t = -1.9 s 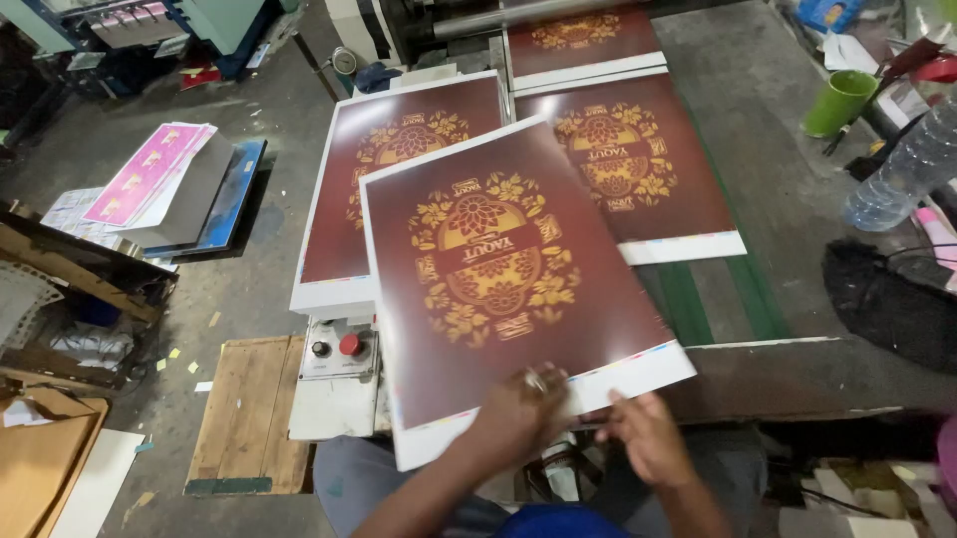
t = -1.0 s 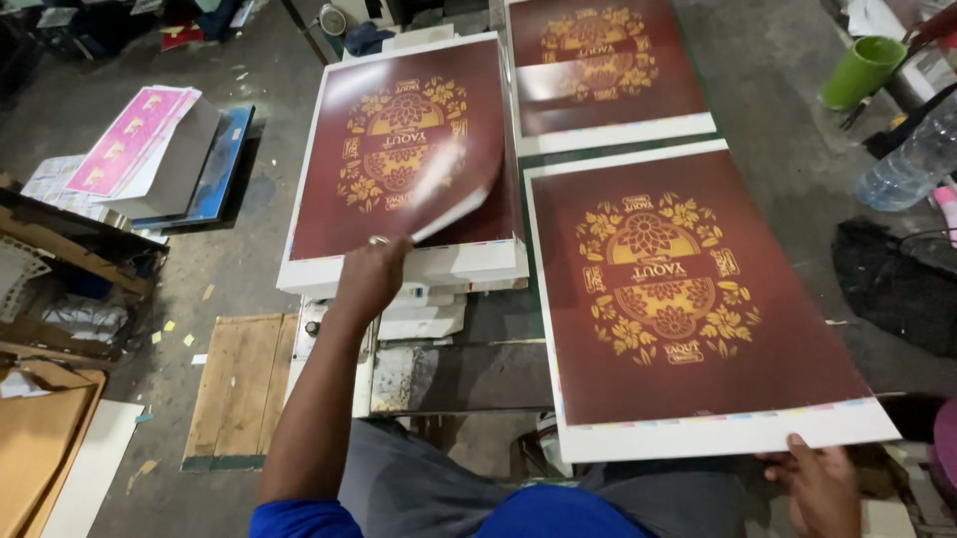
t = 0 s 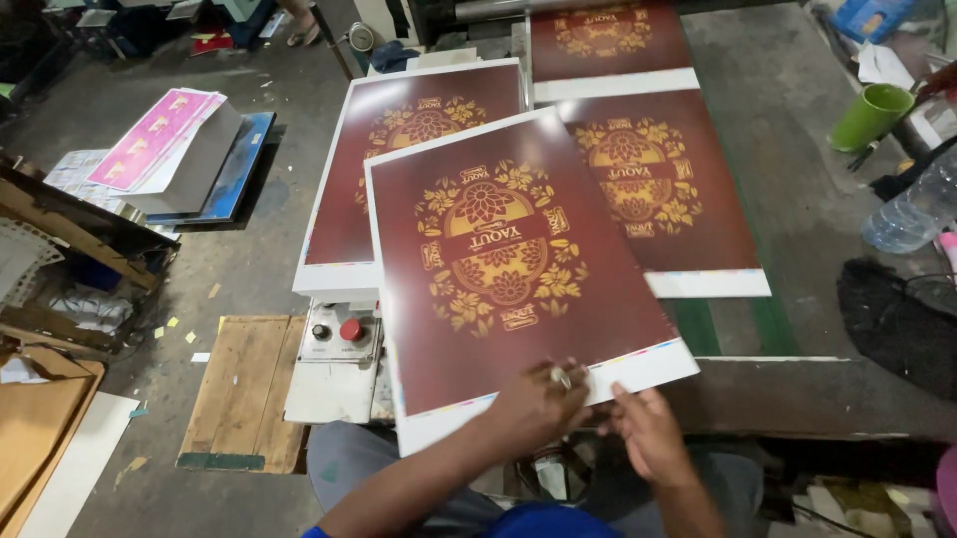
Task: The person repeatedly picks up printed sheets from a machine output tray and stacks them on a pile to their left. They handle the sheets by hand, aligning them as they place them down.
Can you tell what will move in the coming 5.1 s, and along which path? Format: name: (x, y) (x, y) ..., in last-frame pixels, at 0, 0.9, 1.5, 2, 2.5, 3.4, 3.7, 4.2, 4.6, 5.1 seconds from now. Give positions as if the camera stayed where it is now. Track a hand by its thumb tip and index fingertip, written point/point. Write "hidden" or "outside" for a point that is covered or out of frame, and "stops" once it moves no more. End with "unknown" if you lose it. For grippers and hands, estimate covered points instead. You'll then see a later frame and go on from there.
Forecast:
maroon and gold printed sheet: (505, 262) (681, 321) (652, 253) (593, 92) stops
maroon and gold printed sheet: (404, 127) (423, 164) (437, 207) (481, 274) (610, 291) (656, 289) (646, 244) (552, 98) stops
maroon and gold printed sheet: hidden hidden (394, 110) (394, 110) (394, 110) (423, 173) (429, 156) hidden (535, 269) (662, 330)
left hand: (580, 402)/(578, 383) (430, 257)/(430, 262) (453, 317)/(455, 313) (580, 416)/(571, 392) (461, 285)/(440, 248) (432, 265)/(433, 266) (449, 282)/(449, 277) (575, 374)/(572, 362) (494, 314)/(484, 285) (485, 298)/(461, 262)
right hand: (617, 388)/(610, 377) (823, 481)/(823, 464) (749, 383)/(745, 376) (602, 413)/(593, 392) (747, 413)/(743, 401) (768, 440)/(767, 429) (761, 386)/(751, 380) (615, 387)/(607, 366) (712, 389)/(716, 370) (816, 431)/(824, 408)

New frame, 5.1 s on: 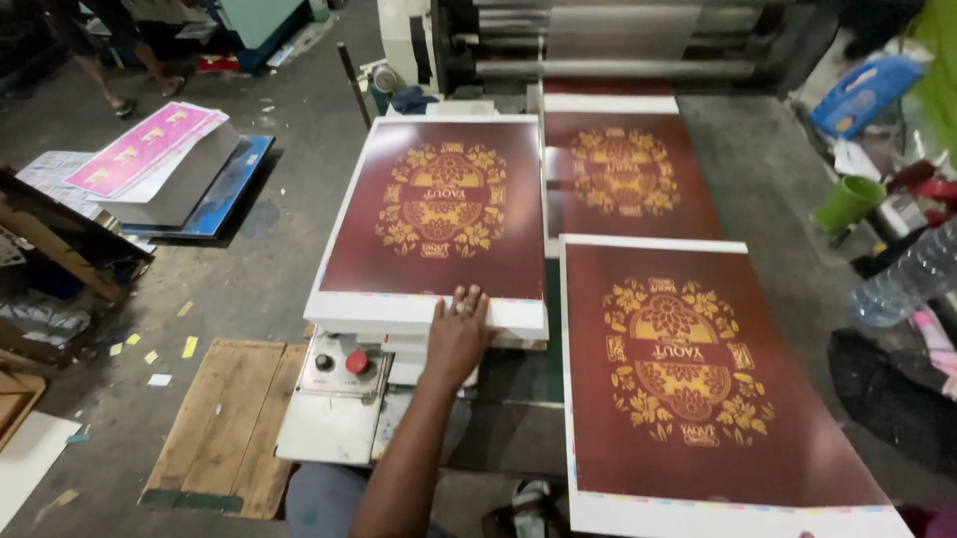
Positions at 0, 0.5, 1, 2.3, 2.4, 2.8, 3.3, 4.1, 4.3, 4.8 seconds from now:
maroon and gold printed sheet: (691, 374) (713, 351) (742, 153) (742, 153) (742, 153) (742, 153) (742, 153) (742, 153) (742, 153) hidden
maroon and gold printed sheet: (440, 206) (467, 204) (521, 255) (711, 376) (707, 366) (697, 330) (688, 167) stops
maroon and gold printed sheet: hidden hidden (470, 130) (468, 200) (468, 197) (502, 250) (561, 282) (695, 359) (716, 372) (720, 336)
maroon and gold printed sheet: hidden hidden hidden hidden (514, 145) (514, 145) (514, 145) (514, 145) (485, 207) (514, 234)
left hand: (502, 329)/(480, 291) (473, 301)/(475, 296) (510, 375)/(511, 362) (443, 295)/(442, 292) (443, 282)/(442, 280) (473, 348)/(476, 339) (541, 395)/(538, 378) (472, 328)/(463, 282) (466, 321)/(459, 291) (472, 321)/(471, 319)
right hand: (805, 487)/(810, 465) (766, 507)/(768, 491) (733, 427)/(739, 414) (816, 535)/(817, 522) (810, 526)/(807, 517) (776, 456)/(777, 446) (695, 428)/(695, 414) (779, 489)/(775, 477) (802, 517)/(802, 500) (762, 485)/(760, 475)

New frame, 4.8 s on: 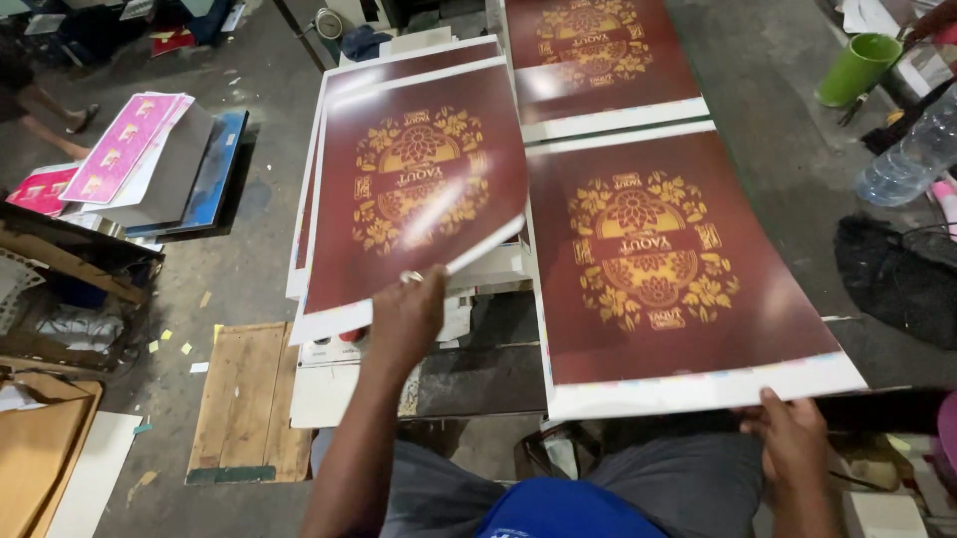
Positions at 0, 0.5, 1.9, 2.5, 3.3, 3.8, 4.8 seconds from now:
maroon and gold printed sheet: (661, 262) (557, 57) (557, 57) (557, 57) (557, 57) (557, 57) hidden
maroon and gold printed sheet: (419, 187) (446, 243) (660, 291) (560, 14) stops
maroon and gold printed sheet: (411, 64) (411, 64) (399, 171) (396, 249) (626, 281) (676, 302) (555, 26)
maroon and gold printed sheet: hidden hidden (488, 232) (488, 232) (488, 232) (395, 162) (458, 249)
left hand: (439, 278)/(439, 276) (531, 362)/(527, 347) (420, 262)/(421, 259) (497, 342)/(494, 329) (460, 283)/(445, 239) (418, 240)/(418, 239) (561, 379)/(551, 364)
right hand: (765, 391)/(763, 382) (687, 370)/(683, 356) (788, 433)/(788, 424) (732, 376)/(734, 359) (776, 393)/(783, 370) (810, 437)/(823, 419) (630, 388)/(619, 368)

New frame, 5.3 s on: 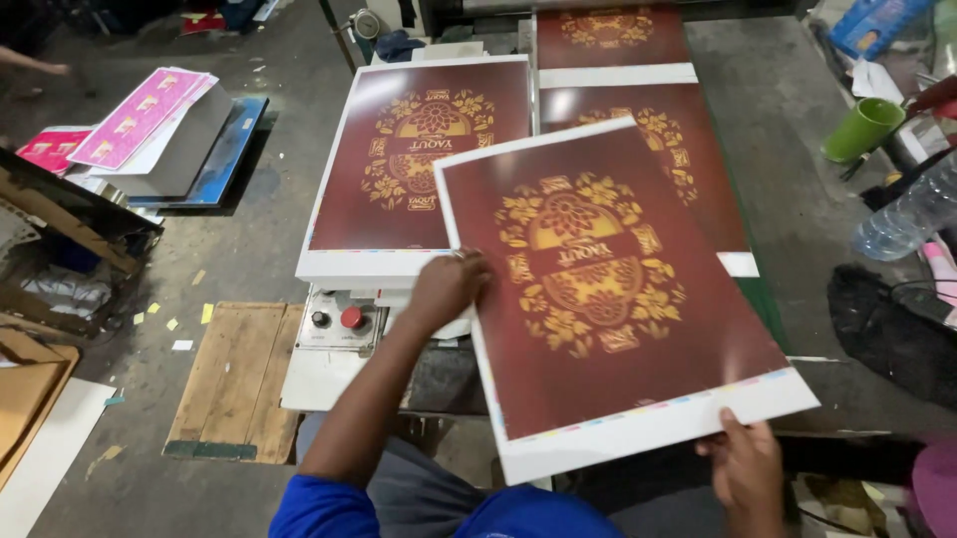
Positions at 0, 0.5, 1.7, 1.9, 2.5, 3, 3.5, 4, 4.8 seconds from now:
maroon and gold printed sheet: (598, 284) (668, 312) (621, 93) stops
maroon and gold printed sheet: (416, 149) (426, 146) (493, 249) (521, 261) (652, 305) (685, 312) (671, 298) (642, 213) (625, 38)
maroon and gold printed sheet: hidden hidden (413, 110) (413, 110) (413, 110) (429, 154) (437, 184) (431, 197) (506, 242)
left hand: (491, 279)/(487, 272) (453, 263)/(451, 258) (574, 402)/(562, 397) (584, 400)/(581, 381) (466, 285)/(457, 248) (450, 239)/(449, 239) (435, 289)/(435, 286) (438, 303)/(436, 296) (555, 364)/(546, 343)
right hand: (725, 412)/(721, 403) (787, 460)/(784, 449) (617, 412)/(607, 393) (619, 399)/(610, 391) (781, 447)/(781, 432) (807, 467)/(807, 449) (773, 445)/(773, 439) (722, 302)/(721, 298) (615, 368)/(608, 365)

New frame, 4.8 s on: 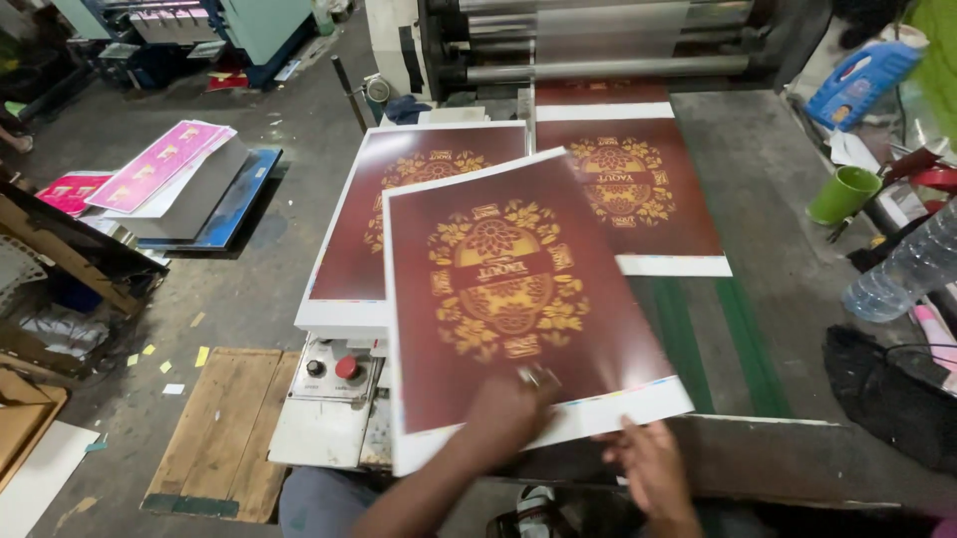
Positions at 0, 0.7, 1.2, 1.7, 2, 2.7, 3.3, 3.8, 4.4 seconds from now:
maroon and gold printed sheet: (511, 296) (663, 336) (657, 273) (662, 127) stops
maroon and gold printed sheet: (404, 164) (432, 207) (456, 244) (519, 300) (567, 318) (688, 360) (649, 276) (585, 100) (585, 100)
maroon and gold printed sheet: hidden hidden (507, 168) (507, 168) (507, 168) (476, 202) (484, 254) (514, 318) (659, 365)
left hand: (559, 414)/(550, 393) (432, 304)/(430, 295) (454, 333)/(457, 329) (579, 443)/(577, 426) (521, 356)/(509, 359) (442, 290)/(446, 285) (476, 368)/(479, 353) (590, 470)/(584, 451) (450, 332)/(446, 292)
right hand: (620, 421)/(614, 417) (776, 483)/(776, 467) (740, 376)/(739, 371) (603, 458)/(591, 426) (682, 439)/(679, 433) (800, 514)/(799, 501) (727, 393)/(725, 385) (620, 439)/(615, 422) (797, 508)/(801, 492)

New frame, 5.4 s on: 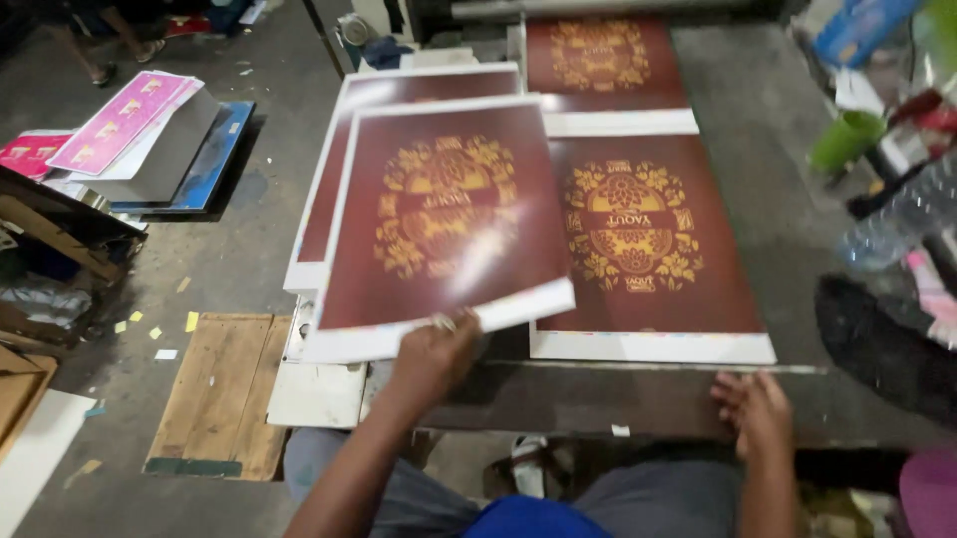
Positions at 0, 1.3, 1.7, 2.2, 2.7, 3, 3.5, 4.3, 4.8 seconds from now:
maroon and gold printed sheet: (446, 217) (650, 298) (643, 249) (713, 68) stops
maroon and gold printed sheet: (419, 87) (377, 156) (412, 115) (472, 201) (543, 255) (630, 281) (701, 316) (677, 222) (677, 222)
maroon and gold printed sheet: hidden hidden (487, 59) (487, 59) (487, 59) (487, 59) (522, 130) (679, 147) (569, 260)
left hand: (469, 338)/(473, 317) (469, 274)/(448, 250) (436, 211)/(435, 205) (507, 337)/(507, 317) (572, 364)/(563, 352) (469, 299)/(460, 254) (437, 251)/(436, 247) (510, 354)/(511, 337) (567, 360)/(567, 339)
right hand: (751, 375)/(756, 367) (876, 414)/(875, 392) (789, 401)/(788, 397) (740, 358)/(749, 348) (654, 376)/(650, 365) (751, 409)/(752, 399) (809, 464)/(812, 450) (744, 377)/(750, 368) (662, 395)/(653, 388)

